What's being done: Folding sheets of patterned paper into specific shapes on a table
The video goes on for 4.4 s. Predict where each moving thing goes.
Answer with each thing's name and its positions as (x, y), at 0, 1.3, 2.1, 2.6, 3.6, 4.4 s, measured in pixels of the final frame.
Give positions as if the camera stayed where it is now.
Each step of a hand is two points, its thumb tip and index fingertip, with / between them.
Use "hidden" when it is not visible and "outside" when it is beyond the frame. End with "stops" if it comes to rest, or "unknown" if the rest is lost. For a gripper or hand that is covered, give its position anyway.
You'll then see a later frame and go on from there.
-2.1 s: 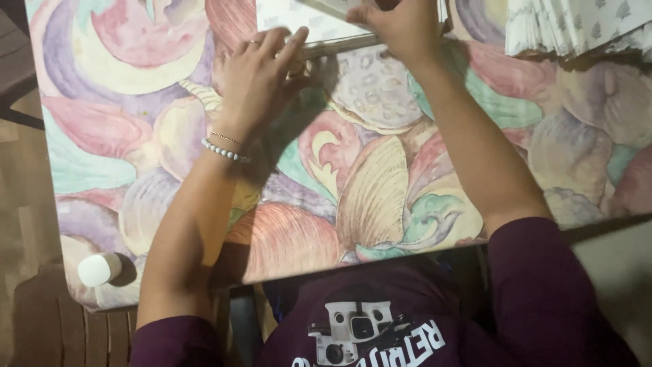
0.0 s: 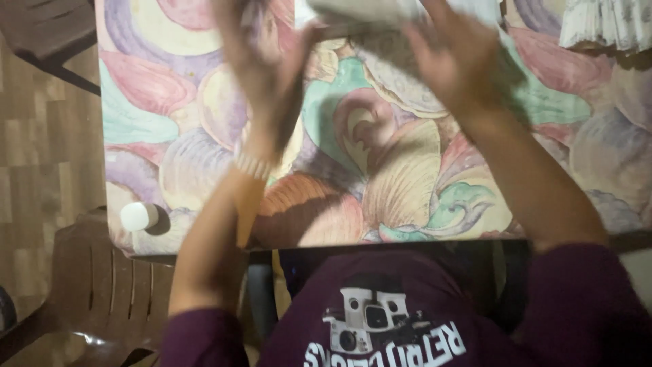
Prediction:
white patterned paper sheet: (365, 12) (390, 162) (393, 173) (384, 192) (391, 147) (396, 155)
right hand: (408, 26)/(421, 1) (463, 164)/(537, 136) (473, 194)/(538, 143) (487, 177)/(523, 143) (464, 168)/(480, 156) (455, 168)/(521, 137)

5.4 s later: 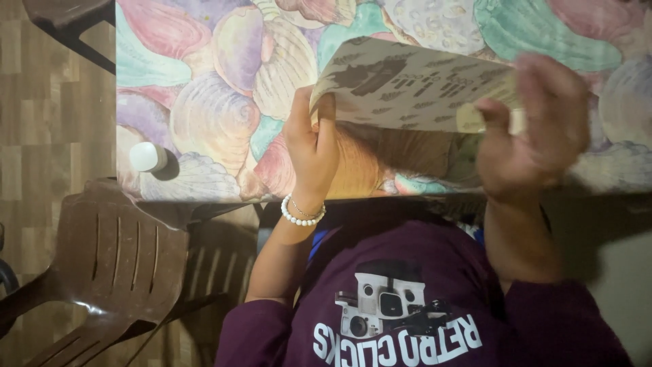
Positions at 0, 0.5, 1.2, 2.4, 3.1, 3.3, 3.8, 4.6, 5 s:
white patterned paper sheet: (407, 87) (395, 86) (396, 116) (396, 110) (394, 107) (394, 106) (393, 105) (400, 105) (399, 108)
left hand: (326, 98)/(333, 90) (326, 98)/(336, 95) (323, 75)/(292, 34) (324, 51)/(337, 50) (329, 51)/(320, 66) (331, 51)/(320, 66) (307, 45)/(310, 49) (341, 83)/(363, 54) (355, 92)/(353, 75)
right hand: (483, 92)/(519, 65) (451, 43)/(459, 41) (396, 48)/(394, 49) (406, 57)/(398, 59) (403, 55)/(377, 52) (397, 56)/(369, 50) (401, 47)/(367, 51) (461, 56)/(445, 68) (455, 58)/(438, 49)

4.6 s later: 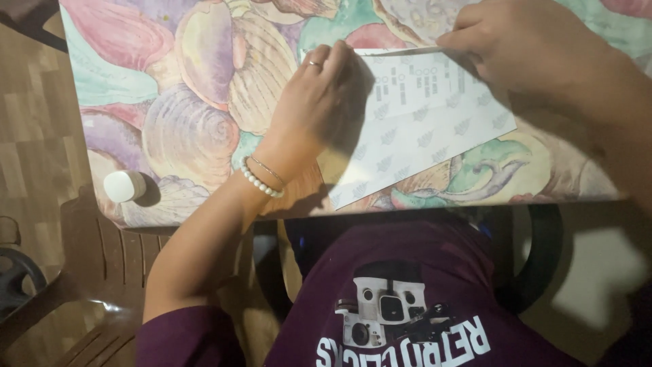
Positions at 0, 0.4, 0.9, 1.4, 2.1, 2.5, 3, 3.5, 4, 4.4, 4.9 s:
left hand: (329, 89)/(353, 56) (346, 97)/(344, 75) (349, 86)/(364, 49) (357, 92)/(374, 50) (374, 91)/(397, 48) (384, 81)/(397, 54) (400, 95)/(419, 51) (412, 89)/(427, 51) (405, 93)/(428, 49) (409, 96)/(427, 52) (342, 81)/(356, 53)
right hand: (469, 58)/(449, 71) (461, 60)/(441, 48) (486, 66)/(434, 53) (479, 66)/(393, 44) (500, 72)/(465, 60) (509, 82)/(496, 79) (528, 76)/(505, 85) (515, 74)/(493, 74) (530, 69)/(508, 53) (500, 77)/(449, 53) (524, 70)/(480, 54)

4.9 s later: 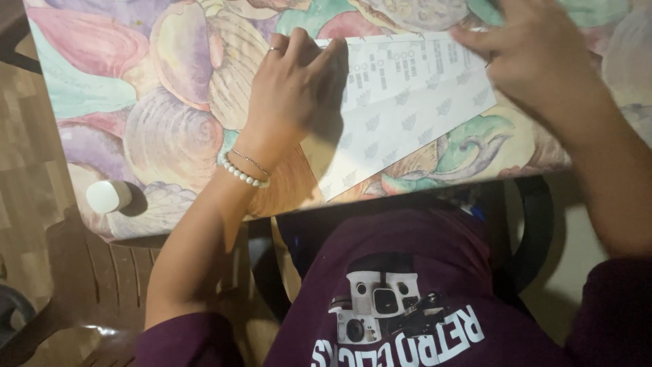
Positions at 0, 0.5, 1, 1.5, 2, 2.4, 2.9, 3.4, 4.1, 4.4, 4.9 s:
white patterned paper sheet: (377, 102) (371, 109) (378, 110) (442, 84) (423, 70) (404, 111) (396, 90) (367, 113) (351, 83) (350, 86) (358, 89)
left hand: (321, 73)/(332, 44) (392, 32)/(383, 16) (376, 44)/(388, 45) (418, 25)/(398, 31) (329, 120)/(330, 75) (322, 133)/(328, 118) (316, 129)/(321, 112) (250, 100)/(220, 44) (255, 111)/(261, 106) (246, 112)/(255, 110) (224, 110)/(229, 104)
right hand: (495, 48)/(452, 36) (554, 83)/(542, 30) (540, 101)/(535, 51) (564, 78)/(593, 4) (451, 69)/outside (420, 116)/(483, 57) (418, 73)/outside (349, 80)/(271, 9) (337, 174)/(331, 157) (377, 128)/(411, 114) (426, 70)/(458, 9)

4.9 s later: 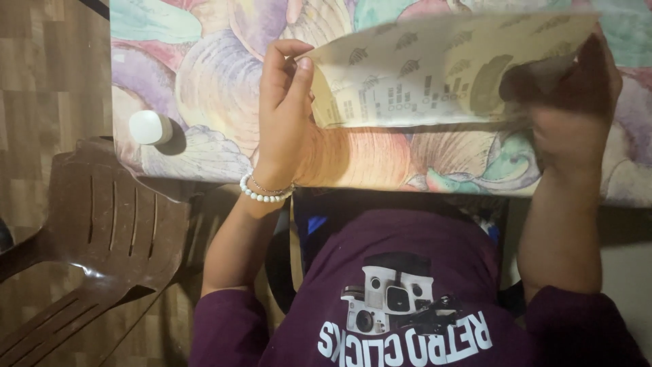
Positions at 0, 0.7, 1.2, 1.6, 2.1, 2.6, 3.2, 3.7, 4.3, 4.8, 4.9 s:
white patterned paper sheet: (443, 71) (449, 61) (432, 72) (445, 72) (453, 77) (447, 88) (440, 88) (436, 91) stops
left hand: (307, 60)/(313, 55) (319, 59)/(322, 38) (314, 72)/(329, 64) (334, 100)/(347, 93) (340, 130)/(343, 127) (336, 131)/(340, 135) (341, 134)/(346, 136) (333, 131)/(342, 133) (331, 134)/(344, 135) (324, 137)/(337, 142) (322, 137)/(340, 141)
right hand: (507, 70)/(565, 12) (508, 72)/(573, 2) (376, 192)/(387, 146) (370, 192)/(377, 138) (373, 189)/(382, 138) (391, 160)/(390, 142) (378, 133)/(377, 129) (399, 134)/(398, 125) (445, 119)/(443, 119) (461, 119)/(451, 120) (460, 121)/(452, 121)

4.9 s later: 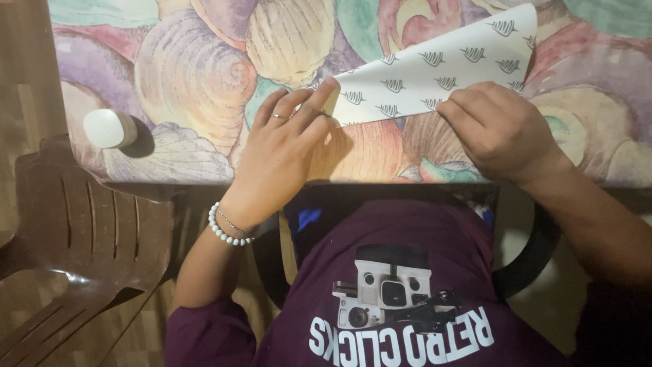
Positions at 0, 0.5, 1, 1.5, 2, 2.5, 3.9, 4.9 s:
left hand: (304, 129)/(323, 133) (298, 144)/(349, 123) (332, 128)/(346, 125) (327, 131)/(341, 136) (318, 134)/(339, 138) (337, 135)/(368, 132) (344, 153)/(393, 115) (365, 144)/(364, 127)
right hand: (453, 106)/(444, 105) (455, 108)/(449, 105) (483, 103)/(472, 102) (436, 120)/(431, 81) (423, 63)/(431, 67) (490, 62)/(495, 74) (477, 110)/(464, 107) (414, 115)/(410, 42)

